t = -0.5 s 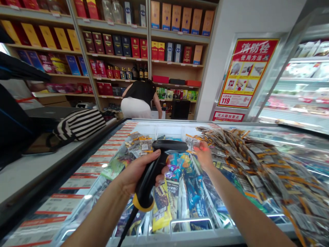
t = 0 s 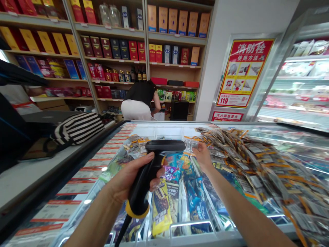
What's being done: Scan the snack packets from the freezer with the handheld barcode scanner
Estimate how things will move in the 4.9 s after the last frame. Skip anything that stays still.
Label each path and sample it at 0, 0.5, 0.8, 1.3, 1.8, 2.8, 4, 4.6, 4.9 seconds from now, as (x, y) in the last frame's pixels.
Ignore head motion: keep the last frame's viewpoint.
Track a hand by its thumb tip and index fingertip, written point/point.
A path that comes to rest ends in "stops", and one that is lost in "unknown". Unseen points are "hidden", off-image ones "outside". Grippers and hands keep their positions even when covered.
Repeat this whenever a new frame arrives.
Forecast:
black and yellow barcode scanner: (149, 172) (145, 167) (146, 168) (146, 171) (150, 173) (101, 197) (120, 213) (118, 214) (116, 230)
clear snack packet with orange edges: (192, 145) (189, 148) (188, 148) (189, 147) (192, 145) (148, 153) hidden hidden hidden
clear snack packet with orange edges: hidden hidden hidden hidden hidden hidden (192, 167) (190, 160) (184, 157)
left hand: (154, 154)/(167, 164) (150, 151)/(163, 160) (149, 152)/(162, 160) (151, 153)/(164, 162) (156, 155)/(167, 164) (113, 174)/(117, 185) (133, 185)/(141, 198) (129, 184)/(138, 199) (128, 194)/(142, 207)
right hand: (192, 148)/(195, 144) (190, 150)/(192, 146) (189, 151)/(191, 147) (191, 149)/(193, 145) (194, 146)/(196, 142) (152, 152)/(154, 147) (193, 168)/(196, 165) (188, 160)/(188, 157) (185, 159)/(184, 154)

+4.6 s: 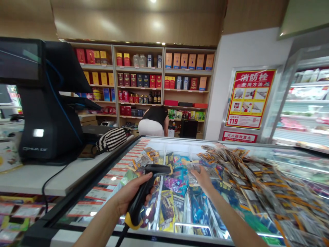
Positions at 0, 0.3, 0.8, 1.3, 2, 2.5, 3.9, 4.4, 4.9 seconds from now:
black and yellow barcode scanner: (145, 189) (145, 195) (151, 193) (157, 198) (157, 193) (152, 197) (108, 197) (133, 187) (139, 192)
clear snack packet with orange edges: (194, 170) (189, 167) (188, 167) (191, 168) (190, 167) (190, 167) (154, 163) hidden hidden
left hand: (152, 173)/(156, 184) (152, 177)/(158, 188) (157, 176)/(163, 188) (164, 178)/(172, 192) (162, 172)/(168, 185) (158, 177)/(166, 188) (118, 179)/(122, 185) (141, 171)/(144, 180) (147, 175)/(150, 184)
right hand: (192, 170)/(193, 168) (190, 169)/(190, 165) (190, 170)/(189, 165) (190, 170)/(191, 164) (190, 172)/(190, 167) (189, 172)/(189, 167) (158, 161)/(157, 159) (202, 171)/(203, 172) (198, 173)/(200, 173)

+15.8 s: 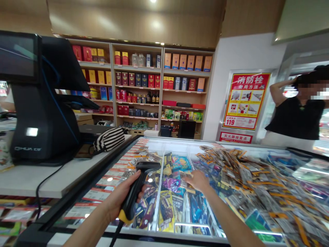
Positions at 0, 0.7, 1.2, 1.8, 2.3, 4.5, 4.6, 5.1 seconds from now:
black and yellow barcode scanner: (136, 188) (138, 194) (145, 196) (152, 196) (153, 194) (88, 196) (90, 195) (144, 190)
clear snack packet with orange edges: (185, 178) (187, 169) (191, 165) (190, 166) (190, 164) hidden (149, 157) hidden
left hand: (142, 174)/(146, 184) (144, 177)/(150, 189) (151, 178)/(159, 190) (156, 178)/(163, 190) (157, 175)/(166, 186) (98, 181)/(100, 192) (101, 181)/(104, 191) (149, 177)/(154, 186)
right hand: (184, 178)/(190, 175) (188, 171)/(189, 172) (191, 167)/(192, 166) stops

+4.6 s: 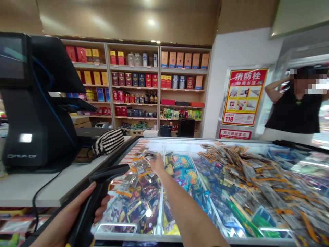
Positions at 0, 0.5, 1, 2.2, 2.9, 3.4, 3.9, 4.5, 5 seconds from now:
black and yellow barcode scanner: (93, 202) (149, 194) (143, 200) (142, 206) (148, 201) (135, 198) (104, 204) (139, 200) (131, 207)
clear snack packet with orange edges: hidden hidden (219, 185) (183, 168) (186, 165) (188, 164) (158, 161) hidden hidden
clear snack packet with orange edges: hidden hidden hidden hidden hidden hidden hidden (201, 170) (182, 177)
left hand: (104, 186)/(107, 197) (153, 180)/(159, 189) (151, 182)/(156, 196) (147, 186)/(154, 201) (152, 183)/(160, 195) (140, 179)/(146, 193) (112, 186)/(117, 197) (145, 183)/(150, 194) (138, 186)/(143, 198)
right hand: (154, 159)/(158, 155) (218, 177)/(222, 175) (216, 182)/(216, 180) (185, 169)/(185, 163) (186, 166)/(187, 162) (187, 168)/(187, 163) (162, 160)/(161, 158) (204, 174)/(203, 167) (186, 168)/(183, 166)

